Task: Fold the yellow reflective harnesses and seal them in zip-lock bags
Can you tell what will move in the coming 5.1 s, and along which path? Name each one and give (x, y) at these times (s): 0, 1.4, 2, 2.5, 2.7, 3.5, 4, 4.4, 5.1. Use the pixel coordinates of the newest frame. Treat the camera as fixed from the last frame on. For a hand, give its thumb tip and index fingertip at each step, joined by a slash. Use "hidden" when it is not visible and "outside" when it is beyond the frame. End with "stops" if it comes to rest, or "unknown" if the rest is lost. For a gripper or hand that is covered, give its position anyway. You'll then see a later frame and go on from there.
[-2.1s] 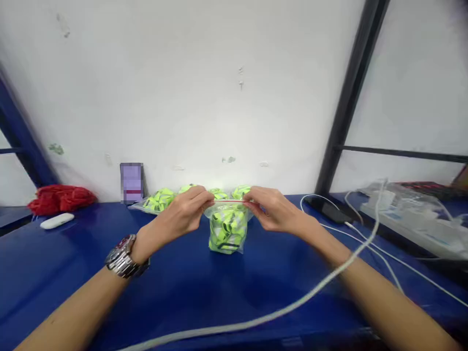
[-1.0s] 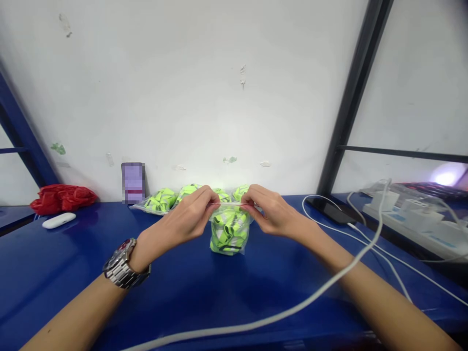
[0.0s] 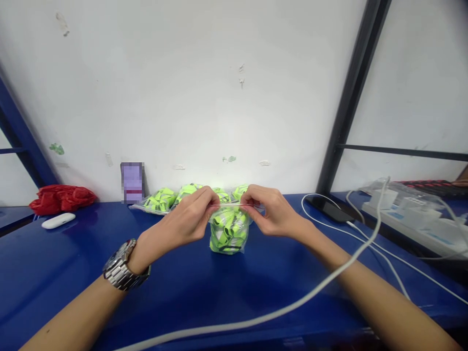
zip-lock bag packed with a yellow harness: (229, 228) (228, 233) (228, 235) (229, 234) (228, 230) (226, 228) (264, 175) (272, 197) (273, 198)
yellow reflective harness: (161, 201) (161, 201) (161, 201) (161, 201) (161, 201) (161, 201) (161, 201) (162, 202) (159, 171)
clear zip-lock bag: (156, 203) (156, 203) (156, 203) (156, 203) (156, 203) (156, 203) (156, 203) (161, 203) (159, 172)
left hand: (213, 207)/(215, 210) (224, 215)/(225, 215) (225, 218)/(227, 222) (217, 211)/(220, 223) (217, 206)/(218, 211) (213, 202)/(205, 207) (193, 193)/(189, 196) (160, 197)/(147, 196) (172, 186)/(151, 170)
right hand: (246, 207)/(246, 210) (236, 215)/(237, 217) (238, 216)/(239, 222) (242, 212)/(239, 220) (242, 206)/(240, 210) (238, 214)/(247, 203) (263, 183)/(268, 169) (283, 204)/(274, 194) (256, 201)/(248, 190)

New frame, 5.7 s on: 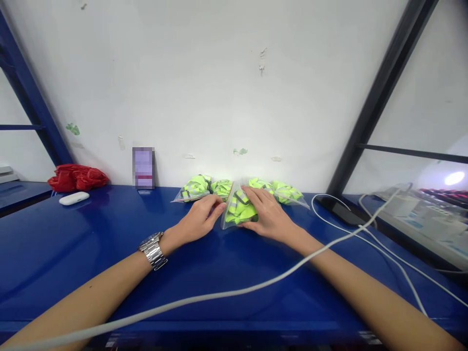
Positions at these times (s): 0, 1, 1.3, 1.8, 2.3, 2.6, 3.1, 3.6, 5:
yellow reflective harness: (241, 207) (250, 209) (252, 208) (250, 208) (249, 207) (248, 209) (242, 211) (246, 221) (247, 214)
clear zip-lock bag: (238, 207) (247, 210) (249, 210) (249, 209) (247, 208) (247, 209) (241, 212) (242, 222) (245, 214)
left hand: (224, 206)/(225, 205) (237, 221)/(234, 231) (238, 225)/(235, 231) (234, 224)/(232, 231) (242, 225)/(239, 234) (237, 228)/(233, 236) (221, 217)/(216, 221) (219, 203)/(222, 202) (235, 212)/(236, 197)
right hand: (238, 225)/(239, 187) (242, 221)/(243, 223) (243, 226)/(245, 226) (245, 227)/(248, 230) (244, 228)/(249, 236) (247, 227)/(250, 235) (259, 214)/(263, 222) (266, 192)/(267, 204) (263, 189)/(273, 210)

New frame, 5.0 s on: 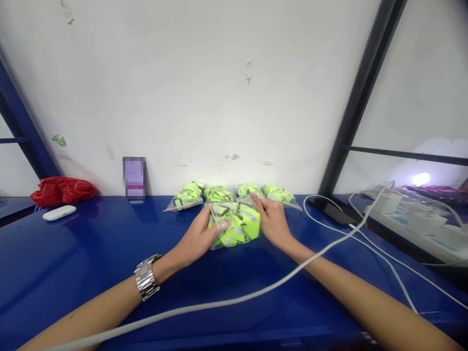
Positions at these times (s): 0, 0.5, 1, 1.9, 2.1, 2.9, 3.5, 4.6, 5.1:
yellow reflective harness: (235, 223) (228, 213) (229, 232) (229, 232) (221, 231) (230, 236) (223, 213) (238, 183) (240, 171)
clear zip-lock bag: (234, 222) (253, 203) (262, 192) (150, 206) (150, 206) (146, 208) stops
left hand: (226, 220)/(227, 205) (206, 205)/(209, 207) (217, 204)/(204, 187) (141, 207)/(137, 212) unknown
right hand: (253, 195)/(264, 216) (283, 181)/(278, 190) (288, 174)/(282, 183) (233, 236)/(227, 213) (237, 250)/(225, 230) (241, 245)/(244, 236) (261, 227)/(264, 234) (240, 134)/(228, 120) (299, 133)/(295, 131)

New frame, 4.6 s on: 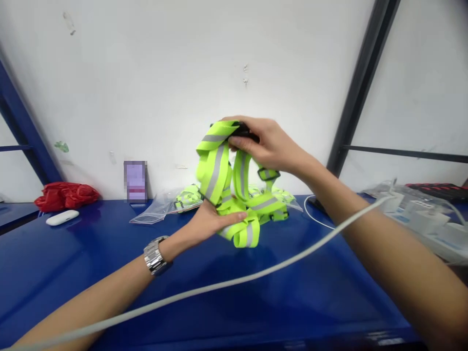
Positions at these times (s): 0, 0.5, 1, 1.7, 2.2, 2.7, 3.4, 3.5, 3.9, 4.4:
yellow reflective harness: (234, 185) (238, 173) (222, 190) (221, 215) (218, 212) (218, 214) (217, 213) (218, 213) (219, 211) (219, 209)
left hand: (246, 217)/(244, 202) (178, 189)/(183, 181) unknown
right hand: (236, 137)/(224, 124) (297, 134)/(293, 132) (251, 214)/(229, 190) (226, 266)/(218, 236) (229, 264)/(230, 240) (232, 262)/(227, 233) (235, 256)/(227, 227) (237, 256)/(230, 224) (239, 247)/(232, 229) (241, 239)/(235, 227)

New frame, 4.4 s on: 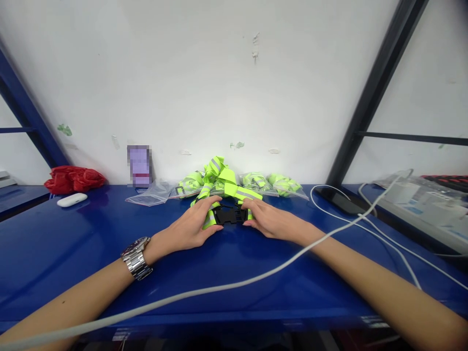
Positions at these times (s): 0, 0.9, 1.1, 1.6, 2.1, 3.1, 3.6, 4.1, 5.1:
yellow reflective harness: (224, 192) (225, 191) (225, 191) (225, 194) (224, 192) (226, 187) stops
left hand: (221, 226)/(223, 200) (218, 226)/(218, 197) (218, 227)/(219, 198) (223, 233)/(226, 204) (230, 236)/(236, 221) (229, 183)/(230, 183) (227, 187)/(230, 186) (229, 181)/(227, 179) (226, 187)/(225, 189)
right hand: (246, 224)/(240, 212) (251, 221)/(245, 206) (250, 224)/(244, 208) (244, 231)/(240, 218) (245, 218)/(242, 197) (248, 218)/(242, 203) (244, 188)/(234, 188) (248, 180)/(238, 179) (253, 176)/(258, 190)

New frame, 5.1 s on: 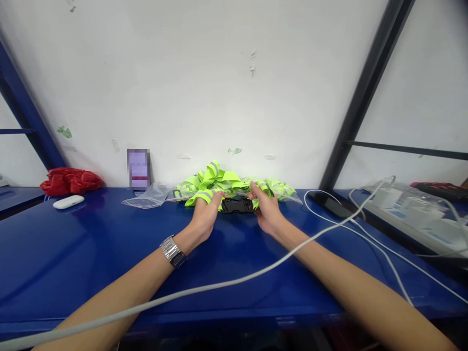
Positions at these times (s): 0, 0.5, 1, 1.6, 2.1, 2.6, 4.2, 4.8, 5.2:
yellow reflective harness: (224, 188) (227, 191) (226, 196) (226, 197) (225, 200) stops
left hand: (225, 191)/(224, 193) (222, 204)/(220, 211) (216, 222)/(226, 224) (238, 234)/(236, 226) (239, 234)/(233, 228) (240, 237)/(238, 226) unknown
right hand: (250, 181)/(255, 194) (241, 197)/(244, 207) (248, 219)/(240, 218) (245, 223)/(240, 215) (239, 228)/(235, 222) (248, 239)/(239, 230) (241, 239)/(243, 242) (230, 229)/(234, 216) (244, 223)/(235, 215)

